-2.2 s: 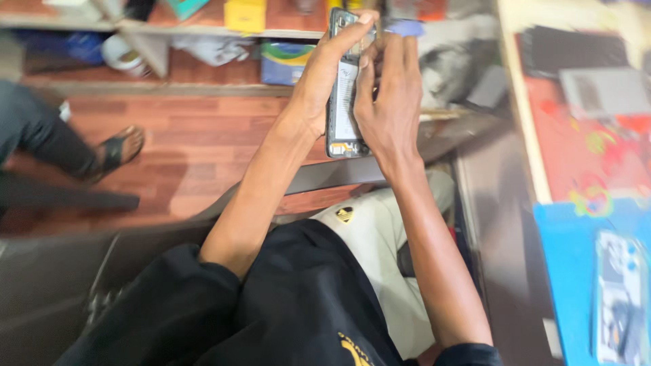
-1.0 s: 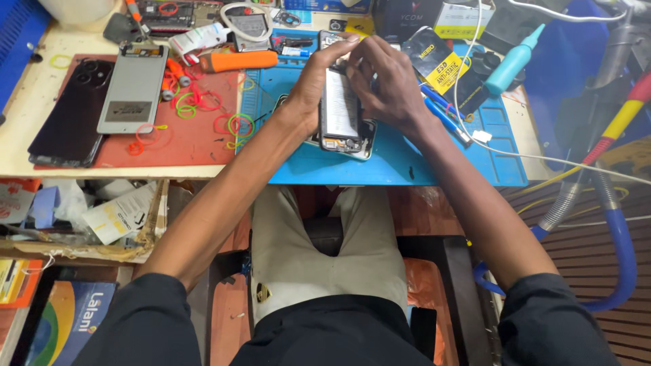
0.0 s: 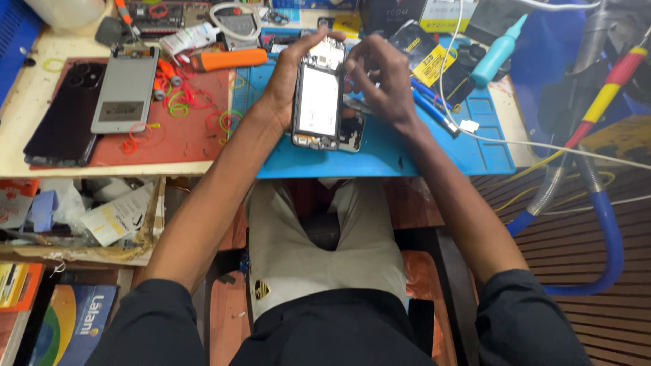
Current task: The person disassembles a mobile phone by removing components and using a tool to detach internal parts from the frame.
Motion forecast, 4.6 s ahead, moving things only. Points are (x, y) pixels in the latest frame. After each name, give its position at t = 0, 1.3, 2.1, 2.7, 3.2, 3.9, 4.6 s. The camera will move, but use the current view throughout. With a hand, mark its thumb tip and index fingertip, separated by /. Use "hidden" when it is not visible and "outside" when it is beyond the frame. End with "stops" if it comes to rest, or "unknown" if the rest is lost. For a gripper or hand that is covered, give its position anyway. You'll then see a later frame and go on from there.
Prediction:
opened smartphone with exposed battery: (318, 91) (336, 80) (336, 84) (336, 86) (334, 86) stops
left hand: (319, 28)/(344, 36) (347, 76)/(362, 40) (354, 81)/(363, 30) (358, 59)/(367, 27) (298, 8)/(369, 29) (278, 9)/(357, 23) (285, 7)/(360, 21)
right hand: (351, 63)/(354, 64) (360, 61)/(366, 52) (359, 68)/(359, 58) (356, 69)/(363, 61) (353, 71)/(361, 66) (362, 70)/(356, 61) (360, 62)/(361, 79)

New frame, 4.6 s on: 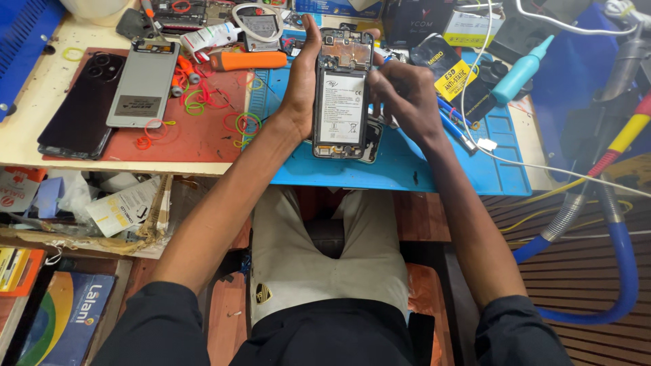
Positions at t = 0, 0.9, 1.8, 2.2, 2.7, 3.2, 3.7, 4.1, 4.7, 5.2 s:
left hand: (300, 18)/(375, 34) (309, 16)/(383, 28) (318, 24)/(380, 52) (306, 19)/(382, 30) (308, 19)/(380, 26) (311, 23)/(382, 30) (309, 18)/(377, 27) (288, 8)/(354, 18) (304, 13)/(366, 23) (352, 56)/(365, 24)
right hand: (373, 76)/(372, 92) (374, 81)/(373, 94) (374, 91)/(374, 102) (374, 88)/(374, 100) (379, 82)/(384, 98) (409, 267)/(429, 276) (439, 29)/(433, 54) (396, 81)/(401, 75) (381, 105)/(380, 102) (432, 33)/(424, 22)

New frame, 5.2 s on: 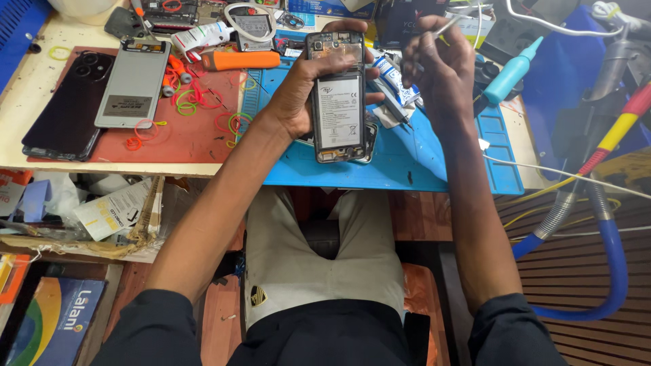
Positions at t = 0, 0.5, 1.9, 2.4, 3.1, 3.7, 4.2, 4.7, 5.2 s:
opened smartphone with exposed battery: (338, 97) (330, 93) (329, 108) (328, 110) (330, 111) (331, 113) (334, 120) stops
long grey pen-shaped electric tool: (389, 101) (384, 91) (410, 49) (442, 53) (430, 59) (437, 59) (478, 49) (467, 57) (456, 61)
left hand: (349, 59)/(361, 28) (338, 70)/(356, 31) (307, 23)/(363, 55) (308, 25)/(362, 56) (310, 30)/(362, 60) (315, 32)/(365, 61) (330, 46)/(371, 67) (326, 49)/(367, 70) (327, 48)/(365, 73)
right hand: (428, 37)/(420, 27) (385, 95)/(393, 87) (416, 46)/(413, 29) (422, 58)/(434, 39) (423, 52)/(450, 20) (423, 46)/(454, 10) (430, 54)/(443, 35) (422, 64)/(436, 45) (415, 69)/(429, 56)

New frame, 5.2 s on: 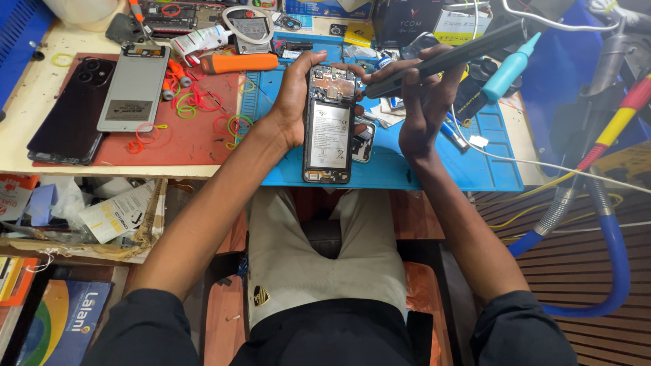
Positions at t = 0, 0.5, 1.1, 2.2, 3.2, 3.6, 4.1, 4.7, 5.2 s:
left hand: (323, 51)/(362, 75) (322, 51)/(360, 73) (324, 51)/(361, 75) (321, 51)/(361, 81) (322, 53)/(361, 83) (321, 52)/(361, 83) (321, 53)/(360, 81) (337, 60)/(362, 76) (349, 102)/(358, 81)
right hand: (410, 70)/(424, 57) (407, 72)/(424, 55) (399, 74)/(418, 61) (394, 77)/(413, 60) (395, 76)/(413, 59) (395, 75)/(416, 58) (396, 75)/(415, 63) (423, 65)/(433, 54) (428, 60)/(434, 47)

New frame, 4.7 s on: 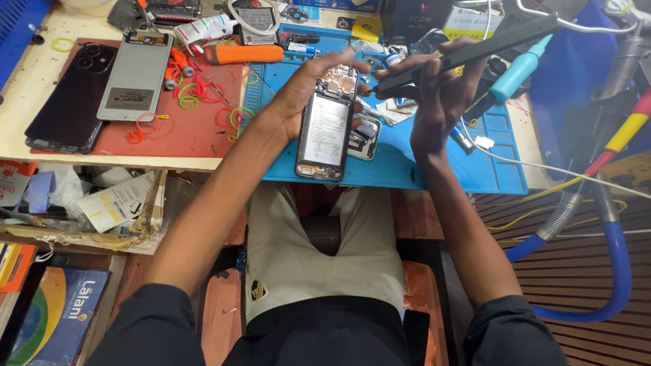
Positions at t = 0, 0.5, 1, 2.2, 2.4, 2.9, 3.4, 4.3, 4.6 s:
opened smartphone with exposed battery: (328, 121) (324, 121) (289, 110) (336, 112) (334, 111) (333, 113) (333, 113) (331, 110) (330, 107)
long grey pen-shaped electric tool: (463, 56) (460, 51) (460, 54) (473, 46) (479, 49) (477, 70) (463, 80) (433, 116) (407, 146)
left hand: (344, 52)/(368, 70) (355, 95)/(364, 74) (320, 99)/(334, 71) (302, 3)/(381, 59) (300, 4)/(379, 56) (304, 4)/(377, 58) (323, 24)/(374, 54) (338, 81)/(363, 49) (337, 78)/(356, 44)
right hand: (433, 60)/(444, 49) (438, 54)/(444, 42) (437, 57)/(444, 44) (455, 60)/(456, 34) (463, 62)/(463, 36) (446, 64)/(465, 44) (419, 78)/(442, 61) (381, 105)/(404, 94) (368, 117)/(377, 117)

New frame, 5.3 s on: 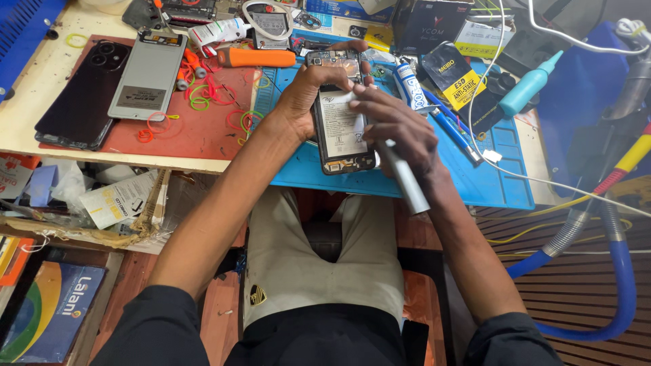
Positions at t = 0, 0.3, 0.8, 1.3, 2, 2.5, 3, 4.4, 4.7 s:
long grey pen-shaped electric tool: (397, 165) (439, 144) (415, 159) (440, 125) (382, 171) (377, 172) (376, 172) (385, 96) (388, 94)
left hand: (345, 86)/(363, 47) (351, 91)/(367, 46) (347, 92)/(364, 50) (350, 92)/(366, 47) (343, 85)/(359, 41) (337, 62)/(355, 43) (330, 29)/(355, 45) (311, 22)/(371, 65) (312, 21)/(367, 61)
right hand: (364, 135)/(373, 132) (392, 118)/(411, 112) (369, 126)/(391, 123) (394, 109)/(412, 103) (356, 144)/(366, 139) (353, 144)/(364, 140) (354, 142)/(363, 139) (386, 77)/(381, 60) (399, 73)/(394, 57)

